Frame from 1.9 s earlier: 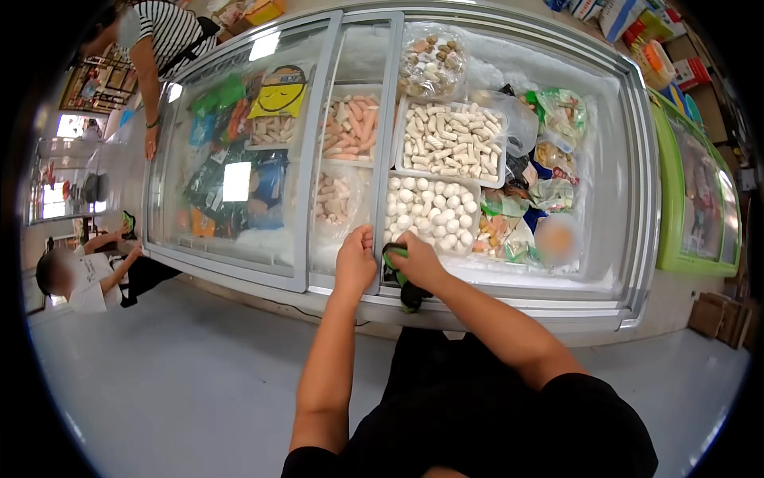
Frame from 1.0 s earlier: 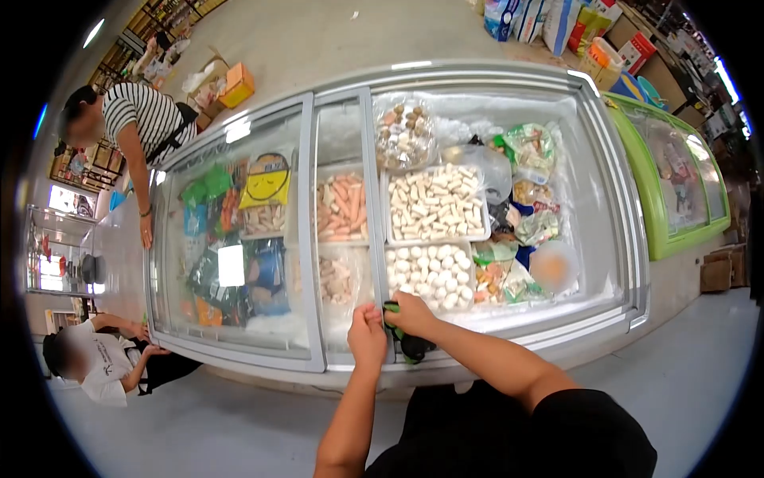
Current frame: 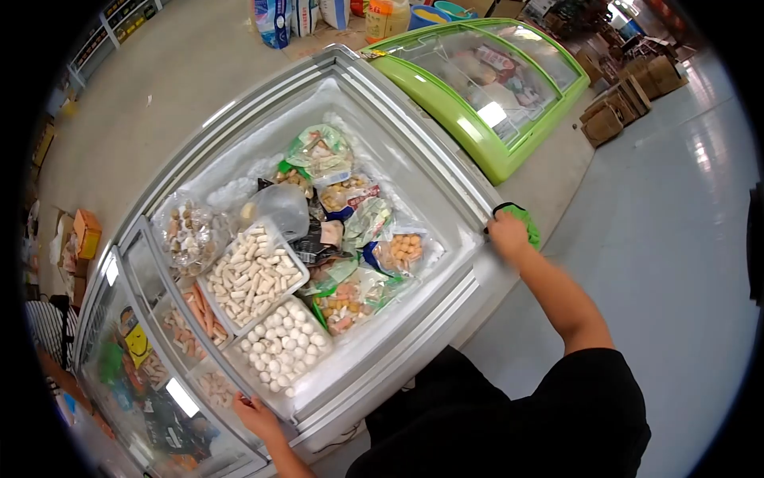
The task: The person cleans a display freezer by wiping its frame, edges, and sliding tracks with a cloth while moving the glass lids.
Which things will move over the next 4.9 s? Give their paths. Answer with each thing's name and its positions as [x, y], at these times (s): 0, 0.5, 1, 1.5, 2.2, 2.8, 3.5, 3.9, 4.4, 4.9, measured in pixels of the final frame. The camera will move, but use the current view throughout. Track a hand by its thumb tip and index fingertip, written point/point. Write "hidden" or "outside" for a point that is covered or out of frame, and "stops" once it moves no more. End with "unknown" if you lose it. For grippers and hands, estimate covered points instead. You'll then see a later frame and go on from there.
green and black cloth: [517, 225] [514, 233] [513, 230] [414, 123] [364, 74] [256, 137] [188, 183] [159, 218] [135, 242] [256, 359]
sliding glass freezer lid with gray frame: [161, 358] [166, 360] [164, 354] [148, 356] [144, 346] [149, 350] [138, 383] [140, 381] [141, 402] [151, 388]
left hand: [254, 400]/[239, 393] [252, 399]/[236, 394] [253, 399]/[237, 394] [254, 406]/[238, 400] [253, 399]/[240, 395] [255, 398]/[245, 395] [232, 412]/[196, 411] [229, 409]/[200, 416] [231, 411]/[198, 416] [237, 341]/[239, 328]
right hand: [495, 231]/[496, 228] [486, 245]/[487, 238] [478, 224]/[479, 221] [371, 111]/[374, 111] [325, 71]/[329, 71] [229, 140]/[231, 138] [163, 203]/[165, 199] [134, 242]/[137, 239] [121, 226]/[115, 222] [250, 329]/[235, 327]

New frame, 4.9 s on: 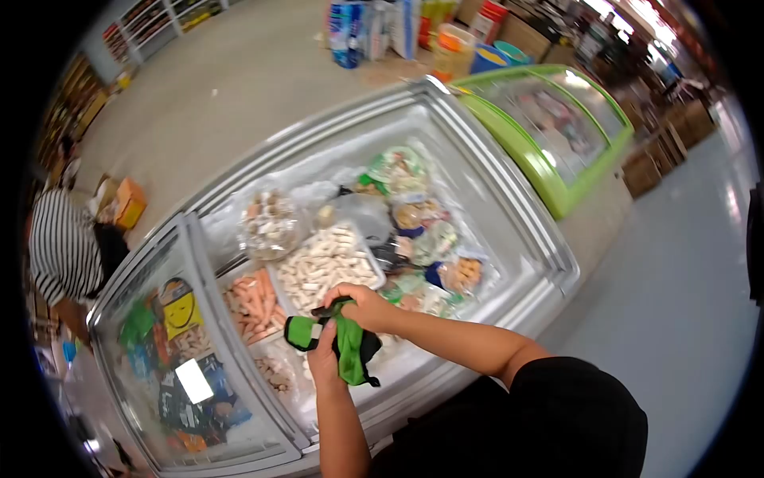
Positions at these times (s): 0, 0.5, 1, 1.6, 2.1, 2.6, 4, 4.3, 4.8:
green and black cloth: [343, 342] [473, 328] [399, 393] [422, 377] [392, 394] [499, 316] [551, 270] [551, 270] [544, 260]
left hand: [328, 322]/[327, 311] [452, 302]/[458, 302] [406, 395]/[400, 391] [428, 378]/[429, 372] [399, 397]/[400, 394] [510, 316]/[509, 312] [557, 272]/[552, 272] [556, 271]/[551, 271] [548, 253]/[540, 255]
right hand: [345, 311]/[329, 308] [477, 330]/[480, 313] [548, 306]/[542, 297] [551, 291]/[546, 287] [548, 294]/[544, 289] [562, 291]/[562, 279] [571, 281]/[575, 267] stops

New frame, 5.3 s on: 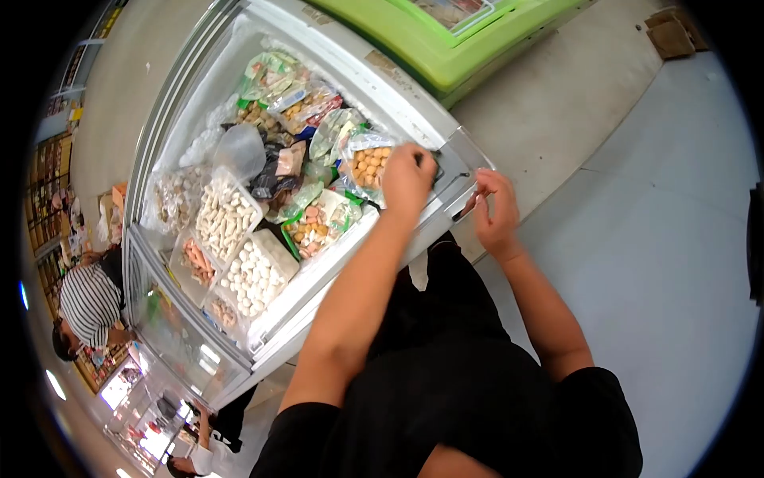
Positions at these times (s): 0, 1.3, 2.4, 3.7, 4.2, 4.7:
green and black cloth: [426, 167] [388, 225] [453, 182] [412, 179] [399, 170] [407, 151]
left hand: [428, 156]/[420, 155] [417, 220]/[414, 218] [464, 176]/[448, 175] [434, 178]/[435, 169] [442, 167]/[440, 163] [409, 131]/[401, 134]
right hand: [482, 197]/[480, 179] [503, 188]/[504, 169] [527, 166]/[526, 151] [500, 160]/[495, 147] [494, 167]/[488, 158] [456, 97]/[448, 82]

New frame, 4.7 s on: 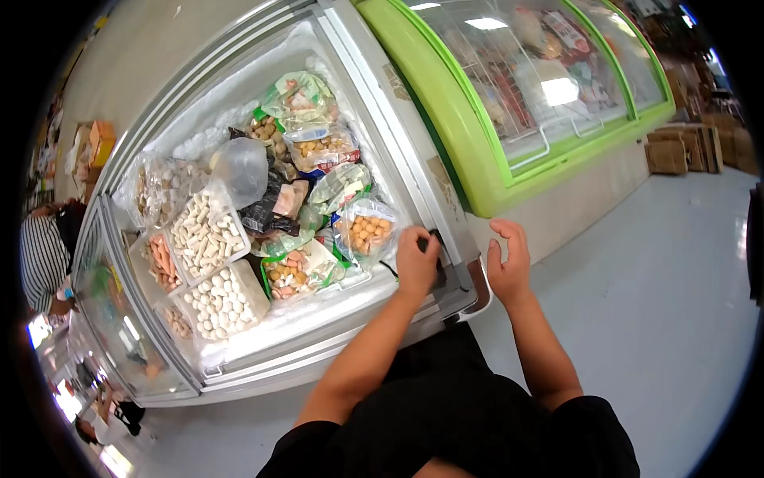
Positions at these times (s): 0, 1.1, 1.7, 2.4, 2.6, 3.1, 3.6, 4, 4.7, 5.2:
green and black cloth: [425, 256] [342, 96] [307, 16] [274, 27] [266, 24] [288, 28] [422, 253] [395, 261] [347, 48] [301, 28]
sliding glass freezer lid with gray frame: [122, 313] [122, 313] [122, 313] [122, 313] [122, 313] [122, 313] [122, 313] [122, 313] [125, 321] [110, 296]
left hand: [433, 238]/[425, 238] [346, 75]/[342, 81] [311, 7]/[309, 14] [306, 4]/[298, 5] [303, 5]/[296, 2] [285, 10]/[280, 9] [430, 236]/[426, 235] [328, 264]/[356, 249] [161, 325]/[153, 323] [172, 324]/[157, 317]
right hand: [495, 240]/[495, 226] [502, 201]/[505, 178] [502, 207]/[506, 185] [504, 207]/[508, 187] [495, 212]/[505, 181] [504, 205]/[507, 183] [497, 195]/[500, 175] [399, 274]/[390, 235] [325, 54]/[320, 38] [305, 13]/outside

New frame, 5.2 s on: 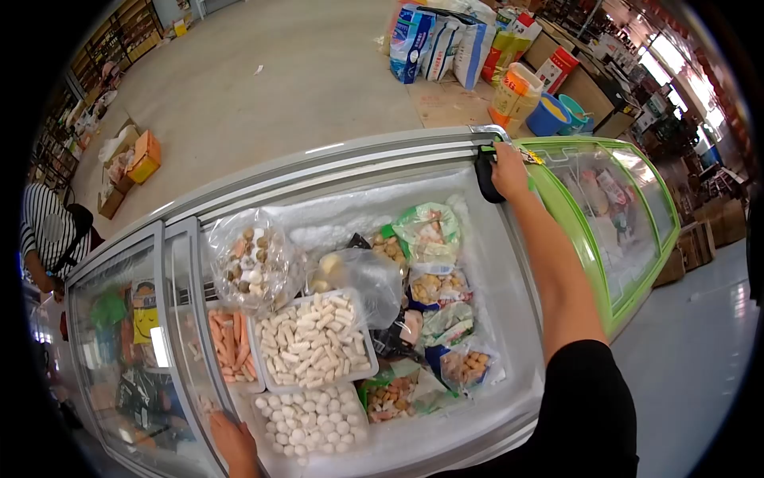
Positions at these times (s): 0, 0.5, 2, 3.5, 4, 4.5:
green and black cloth: [488, 173] [484, 178] [461, 157] [493, 192] [554, 416] [461, 214]
sliding glass freezer lid with gray frame: [134, 349] [168, 317] [191, 322] [155, 354] [148, 350] [144, 370]
left hand: [243, 430]/[223, 417] [291, 420]/[280, 421] [318, 415]/[303, 414] [258, 427]/[244, 422] [242, 428]/[229, 420] [239, 430]/[221, 417]
right hand: [494, 161]/[495, 142] [484, 166]/[489, 146] [458, 158]/[467, 146] [482, 191]/[485, 176] [550, 415]/[556, 396] [466, 199]/[467, 191]

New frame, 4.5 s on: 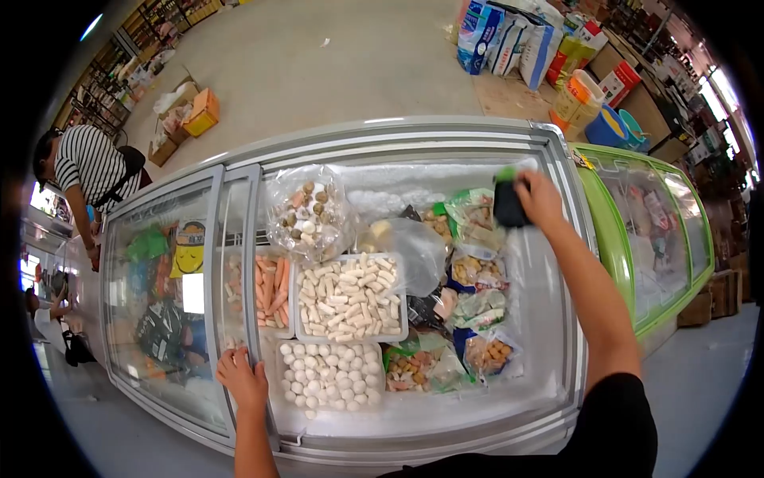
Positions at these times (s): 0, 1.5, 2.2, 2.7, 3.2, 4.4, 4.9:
green and black cloth: [511, 200] [269, 173] [258, 176] [264, 172] [257, 172] [312, 170] [354, 237]
sliding glass freezer lid with gray frame: [177, 299] [158, 286] [157, 289] stops
left hand: [258, 369]/[244, 353] [236, 363]/[221, 349] [236, 363]/[221, 350] [237, 364]/[222, 351] [236, 362]/[221, 349] [238, 364]/[222, 349] [316, 308]/[315, 291]
right hand: [518, 186]/[520, 179] [239, 175]/[244, 173] [253, 184]/[244, 174] [245, 176]/[246, 168] [245, 175]/[238, 168] [309, 163]/[313, 159] [366, 195]/[357, 203]

